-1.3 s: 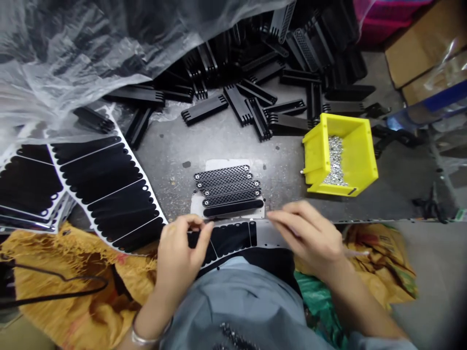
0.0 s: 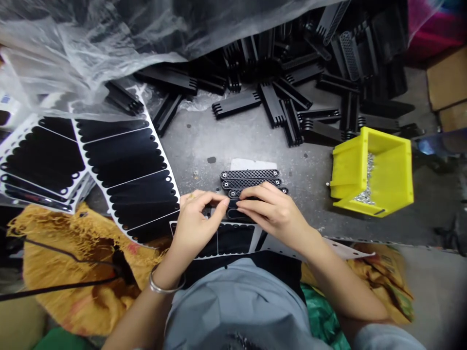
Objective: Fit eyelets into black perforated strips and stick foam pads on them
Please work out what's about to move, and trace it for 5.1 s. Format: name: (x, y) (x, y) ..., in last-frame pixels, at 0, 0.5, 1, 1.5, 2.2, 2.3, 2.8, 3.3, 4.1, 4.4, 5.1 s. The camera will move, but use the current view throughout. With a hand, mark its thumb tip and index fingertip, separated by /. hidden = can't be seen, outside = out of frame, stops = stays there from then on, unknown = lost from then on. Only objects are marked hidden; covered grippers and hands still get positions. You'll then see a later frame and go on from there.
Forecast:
black foam pad strip: hidden hidden (249, 238) (246, 226) (239, 194) (240, 193) (256, 192) (260, 193) stops
black foam pad strip: hidden hidden hidden hidden hidden hidden hidden (253, 226) (258, 274) (239, 182) (232, 184)
white backing sheet with black foam pads: (257, 239) (257, 239) (291, 240) (274, 246) (274, 246) (274, 246) (274, 246) (276, 253) (274, 241) stops
left hand: (226, 201)/(228, 204) (227, 199)/(225, 205) (240, 235)/(239, 238) (238, 225)/(239, 224) (227, 191)/(226, 200) (228, 191)/(225, 200) (227, 192)/(223, 198) (247, 246)/(246, 231) (238, 232)/(241, 234) (221, 191)/(223, 190) (220, 181)/(223, 186)
right hand: (242, 210)/(234, 208) (281, 201)/(277, 202) (265, 243)/(258, 233) (278, 216)/(269, 203) (247, 200)/(239, 201) (255, 201)/(247, 198) (286, 193)/(280, 193) (268, 240)/(259, 230) (288, 296)/(291, 276) (254, 189)/(239, 174) (239, 189)/(231, 189)

